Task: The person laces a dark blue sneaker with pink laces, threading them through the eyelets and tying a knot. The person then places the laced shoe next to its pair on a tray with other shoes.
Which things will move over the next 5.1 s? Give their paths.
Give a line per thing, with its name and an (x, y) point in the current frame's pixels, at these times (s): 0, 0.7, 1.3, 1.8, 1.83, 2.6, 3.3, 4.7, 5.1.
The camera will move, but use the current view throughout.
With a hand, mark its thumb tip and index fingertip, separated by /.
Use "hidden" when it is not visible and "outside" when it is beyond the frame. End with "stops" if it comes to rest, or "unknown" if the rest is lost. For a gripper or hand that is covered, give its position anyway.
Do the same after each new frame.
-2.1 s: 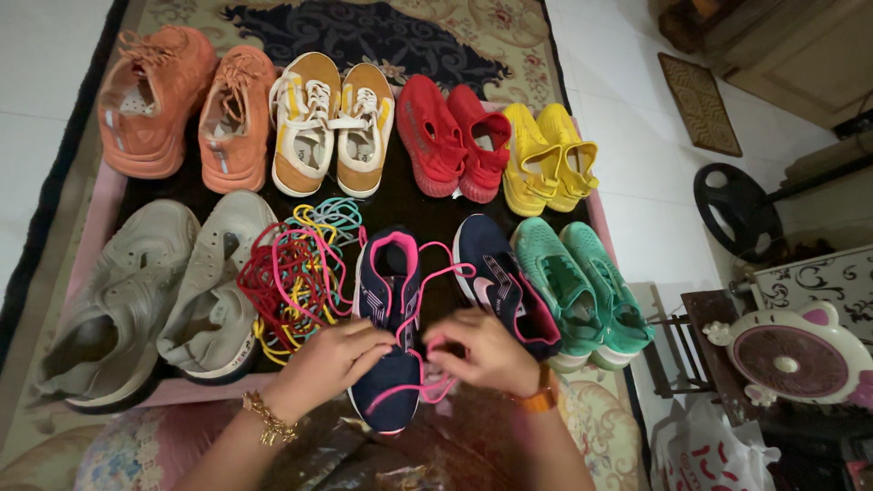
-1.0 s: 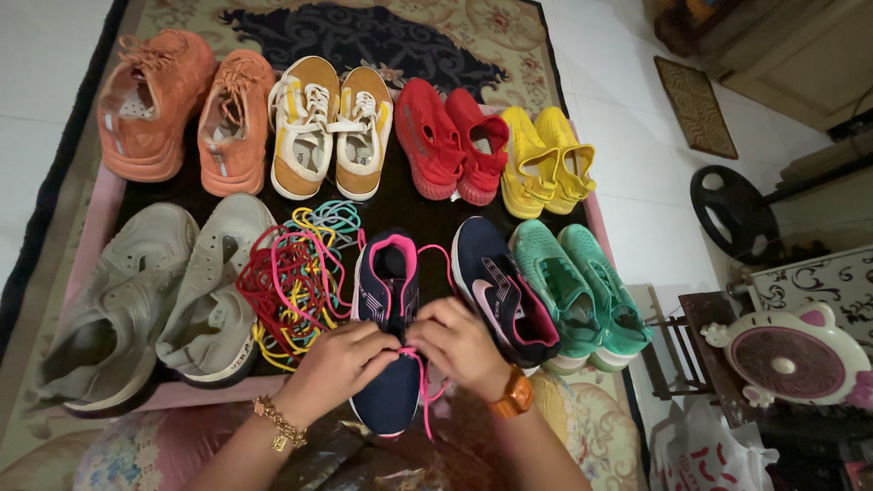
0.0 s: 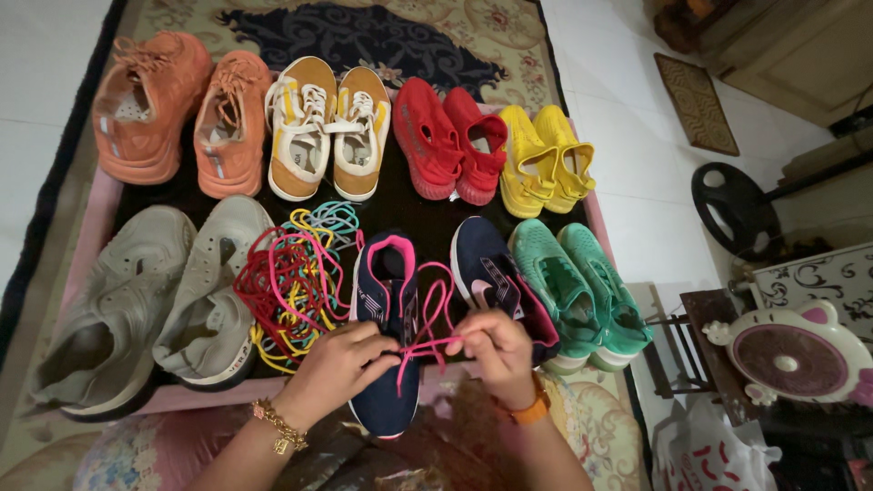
pink shoelace: (434, 334) (428, 313) (429, 315) (438, 335) (439, 335) (415, 341) (453, 329) (436, 323) (450, 327)
right hand: (469, 333)/(463, 331) (428, 352)/(404, 334) (415, 353)/(412, 344) (465, 332)/(461, 325) (466, 327)/(462, 321) (427, 339)/(417, 330) (514, 318)/(510, 315) (448, 334)/(451, 330) (494, 317)/(493, 311)

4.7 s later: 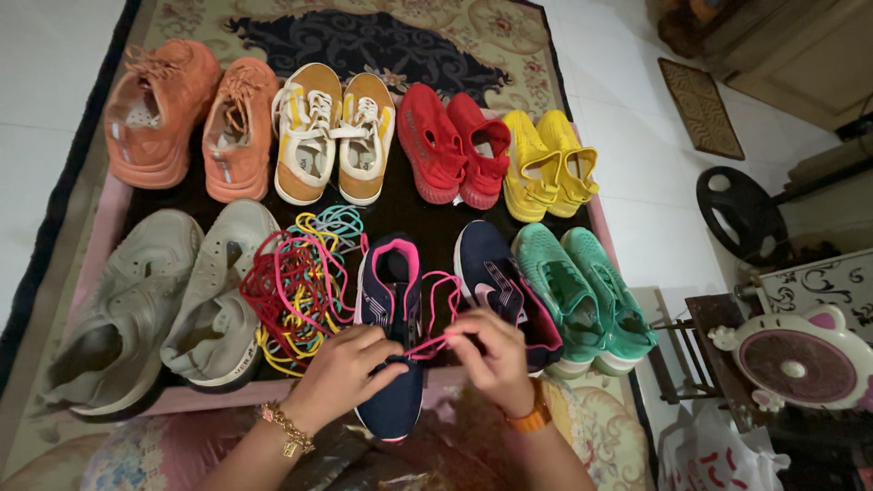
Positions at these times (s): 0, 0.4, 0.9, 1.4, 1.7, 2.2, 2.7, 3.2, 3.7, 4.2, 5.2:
navy sneaker with pink lining: (390, 336) (389, 334) (390, 334) (390, 334) (389, 334) (390, 335) (389, 334) (395, 335) (398, 326) (393, 336) (580, 255)
pink shoelace: (438, 325) (453, 328) (439, 306) (436, 318) (438, 325) (432, 322) (452, 314) (446, 288) (405, 333) (316, 274) (320, 276)
left hand: (403, 373)/(395, 354) (401, 370)/(394, 352) (402, 370)/(392, 354) (402, 371)/(393, 352) (403, 371)/(395, 353) (404, 358)/(389, 350) (399, 354)/(393, 340) (398, 350)/(395, 340) (401, 366)/(404, 310) (296, 296)/(297, 264) (325, 330)/(344, 281)
right hand: (450, 335)/(453, 331) (497, 318)/(495, 312) (430, 357)/(413, 341) (426, 343)/(427, 336) (441, 333)/(443, 327) (418, 345)/(420, 336) (481, 307)/(482, 298) (442, 319)/(436, 310) (396, 359)/(393, 353) (435, 312)/(405, 284) (584, 310)/(617, 316)

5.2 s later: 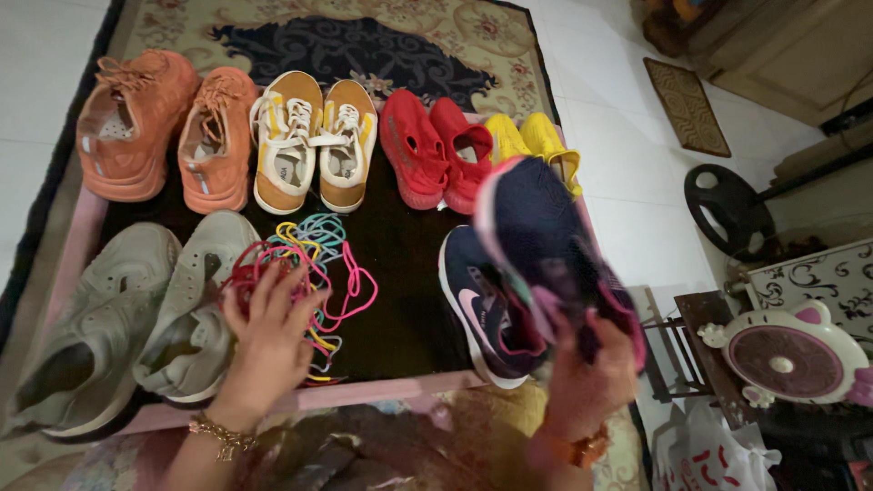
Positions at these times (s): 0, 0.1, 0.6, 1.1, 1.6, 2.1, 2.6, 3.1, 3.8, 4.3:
navy sneaker with pink lining: (557, 259) (582, 267) (570, 279) (512, 275) (501, 288) (487, 278) (628, 257) (498, 134) (432, 150) (352, 132)
navy sneaker with pink lining: (487, 308) (487, 308) (454, 305) (441, 312) (444, 317) (439, 316) (557, 304) (436, 168) (385, 163) (385, 163)
pink shoelace: (270, 289) (352, 287) stops
mustard and white sneaker: (286, 142) (286, 142) (286, 142) (286, 142) (294, 142) (289, 143) (345, 248) (418, 343) (452, 352) (386, 347)
mustard and white sneaker: (346, 145) (346, 145) (346, 145) (346, 145) (351, 150) (346, 154) (403, 218) (486, 344) (512, 352) (457, 349)
left hand: (305, 341)/(323, 291) (339, 346)/(356, 303) (464, 370)/(491, 363) (443, 404)/(456, 365) (352, 194)/(332, 175) (314, 213)/(320, 190) (372, 274)/(378, 257) (458, 424)/(456, 419) (488, 431)/(491, 419) (414, 427)/(436, 407)
right hand: (562, 314)/(594, 319) (587, 311)/(618, 314) (579, 319)/(582, 316) (509, 286)/(511, 281) (450, 344)/(463, 291) (482, 329)/(468, 299) (593, 348)/(617, 334) (489, 182)/(496, 156) (435, 176)/(441, 149) (454, 382)/(448, 331)

